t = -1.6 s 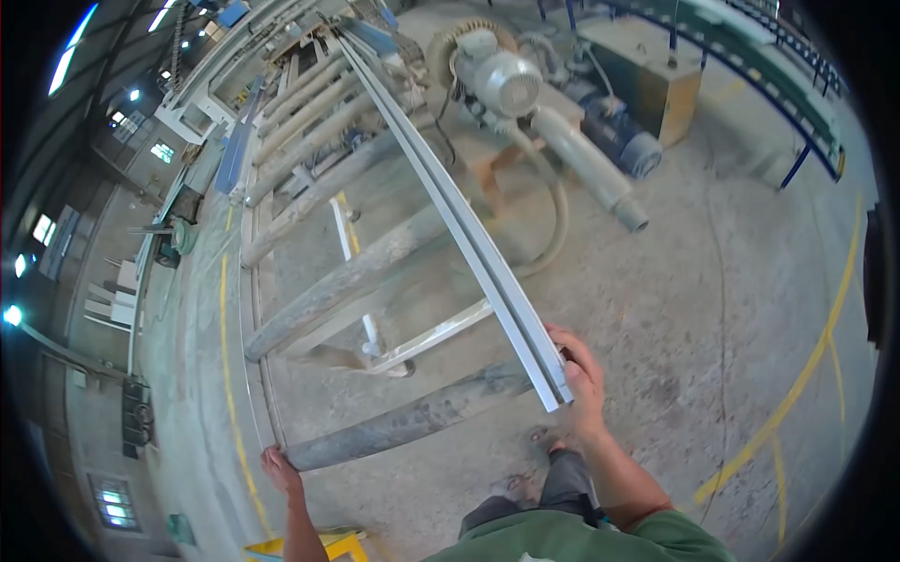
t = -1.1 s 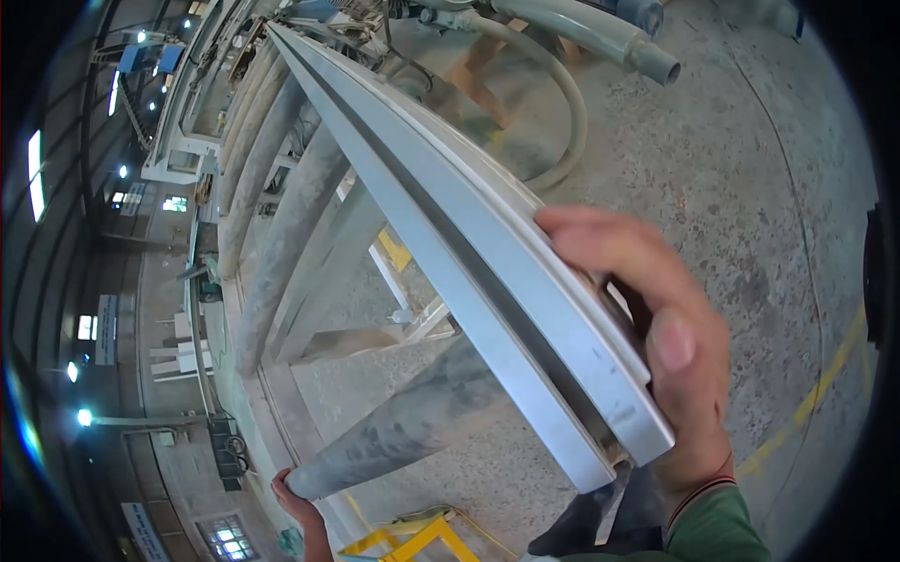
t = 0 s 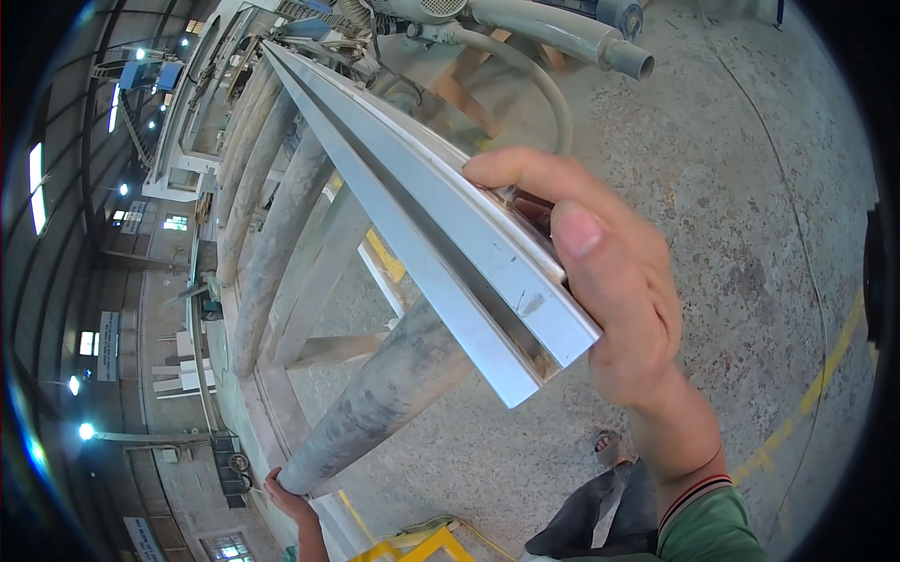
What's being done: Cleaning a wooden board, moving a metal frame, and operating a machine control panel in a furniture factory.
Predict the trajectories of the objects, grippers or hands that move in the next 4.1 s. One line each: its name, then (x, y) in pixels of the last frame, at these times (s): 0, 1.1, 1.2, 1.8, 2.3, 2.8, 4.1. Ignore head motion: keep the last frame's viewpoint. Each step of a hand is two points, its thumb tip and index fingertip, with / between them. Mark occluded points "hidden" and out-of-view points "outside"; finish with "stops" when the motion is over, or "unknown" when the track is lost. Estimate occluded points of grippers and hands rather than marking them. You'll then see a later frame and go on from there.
white metal roller conveyor frame: (259, 160) (243, 156) (233, 161) (154, 220) (149, 244) stops
left hand: (269, 479)/(280, 473) (270, 478)/(283, 471) (273, 479)/(285, 472) (286, 473)/(295, 469) stops
right hand: (588, 215)/(492, 175) (587, 214)/(495, 176) (588, 211)/(505, 194) (580, 197)/(513, 190) (474, 237)/(480, 147) (484, 239)/(489, 142) (473, 245)/(474, 142)

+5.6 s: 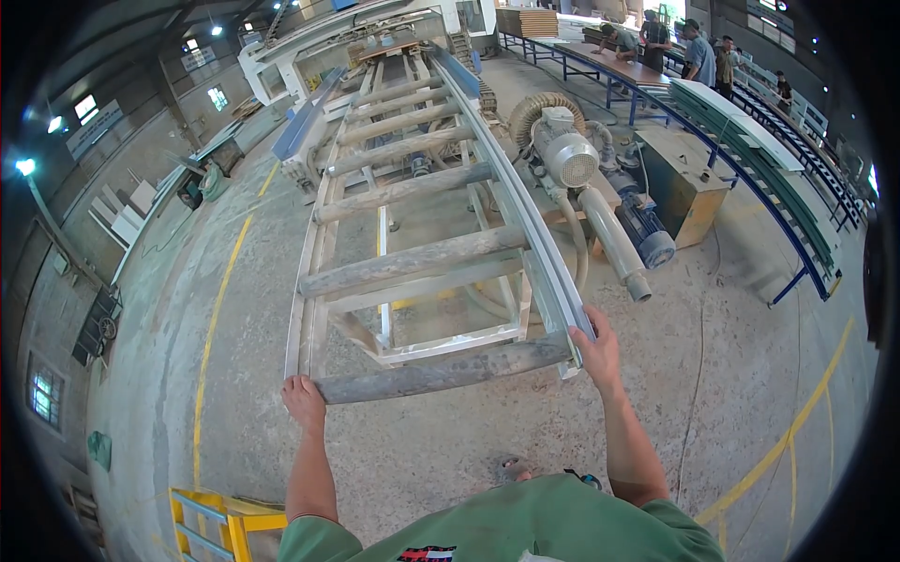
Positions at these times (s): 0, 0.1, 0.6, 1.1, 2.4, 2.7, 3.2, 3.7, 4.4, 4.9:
white metal roller conveyor frame: (404, 188) (403, 188) (404, 189) (401, 191) (385, 200) stops

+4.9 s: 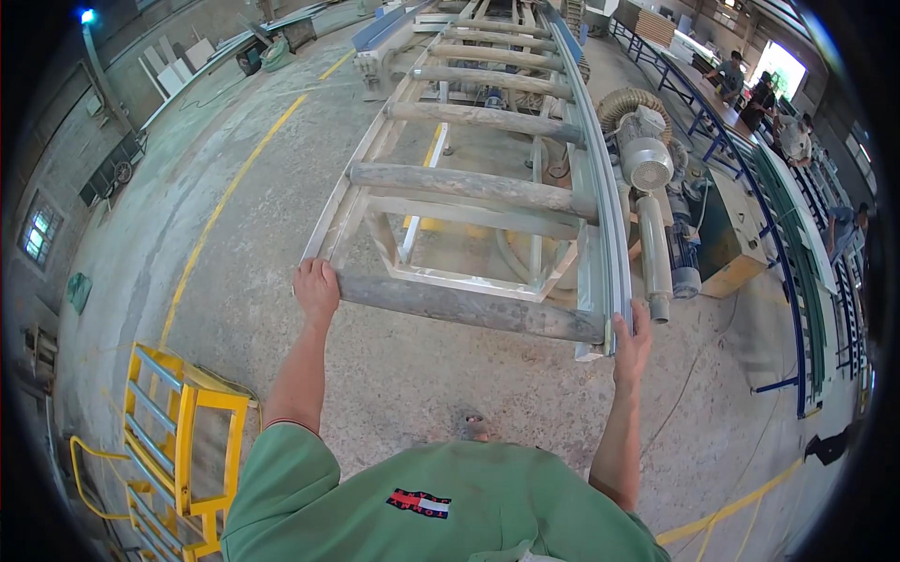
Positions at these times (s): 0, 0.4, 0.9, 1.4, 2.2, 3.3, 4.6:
white metal roller conveyor frame: (485, 119) (493, 119) (487, 118) (480, 117) (476, 116) (492, 117) (453, 106)

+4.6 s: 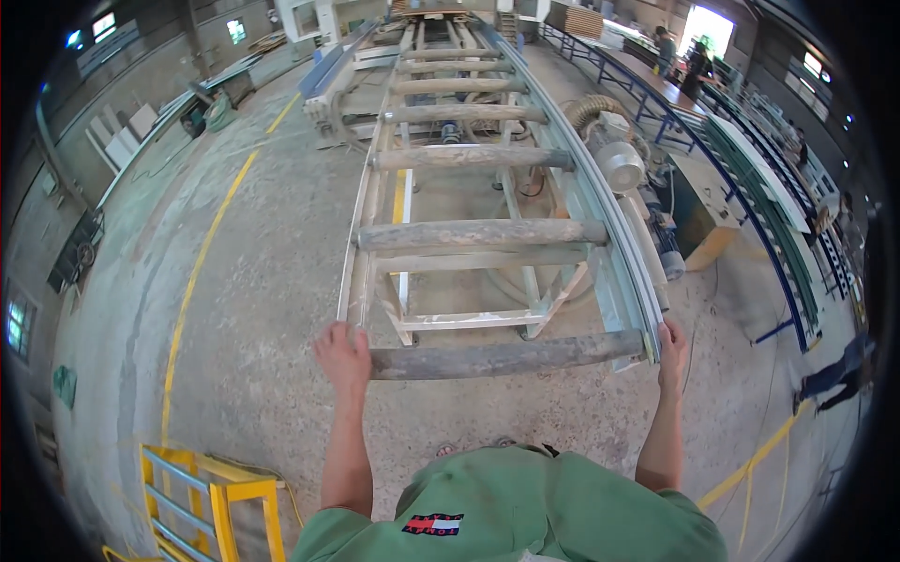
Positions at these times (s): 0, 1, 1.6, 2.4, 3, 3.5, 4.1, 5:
left hand: (360, 331)/(344, 324) (295, 326)/(316, 331) (317, 336)/(339, 339) (332, 345)/(355, 346) (345, 359)/(363, 363) (330, 372)/(352, 373) unknown
right hand: (664, 327)/(662, 322) (662, 325)/(658, 324) (666, 328)/(662, 326) (661, 327)/(657, 324) (661, 347)/(651, 341) unknown

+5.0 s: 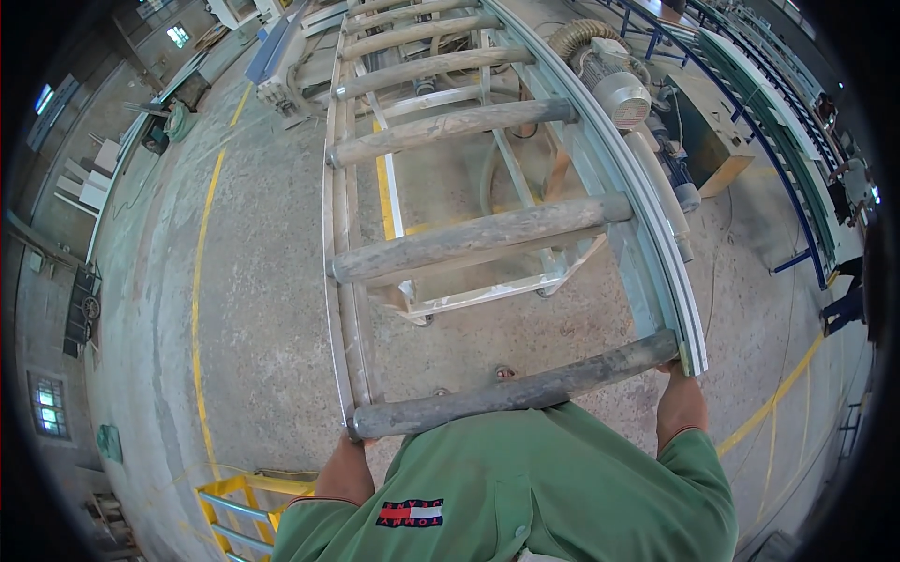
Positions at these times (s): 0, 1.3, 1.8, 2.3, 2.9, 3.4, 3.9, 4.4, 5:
white metal roller conveyor frame: hidden hidden hidden (467, 201) (467, 241) stops

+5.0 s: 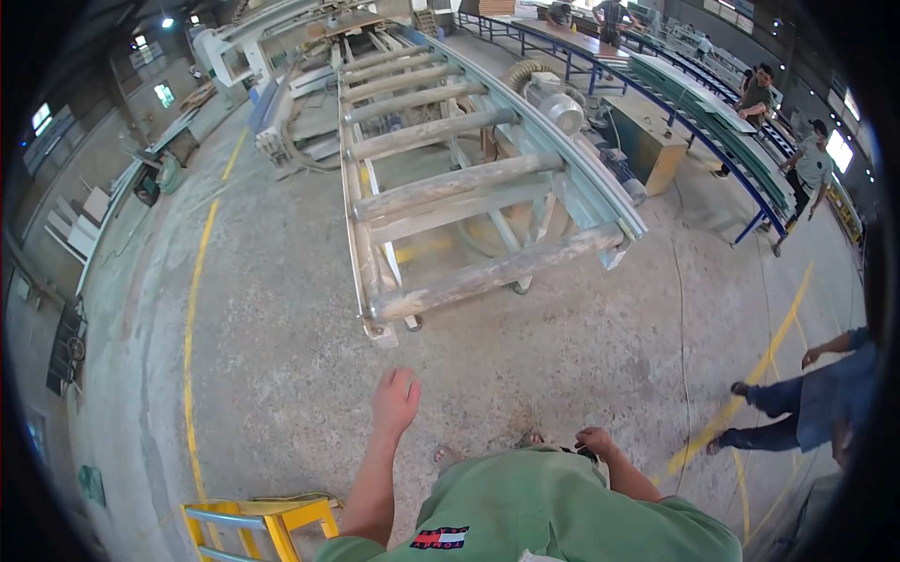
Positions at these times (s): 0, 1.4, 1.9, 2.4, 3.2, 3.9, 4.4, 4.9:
left hand: (418, 384)/(410, 374) (585, 334)/(586, 310) (642, 314)/(635, 315) (644, 267)/(637, 272) (674, 198)/(669, 203) (679, 125)/(675, 126) (681, 126)/(678, 129) (655, 106)/(652, 108)
right hand: (578, 436)/(574, 439) (619, 469)/(618, 467) (682, 432)/(681, 433) (725, 337)/(722, 339) (741, 196)/(740, 200) (735, 170)/(734, 174) (738, 172)/(737, 176) (708, 153)/(708, 156)

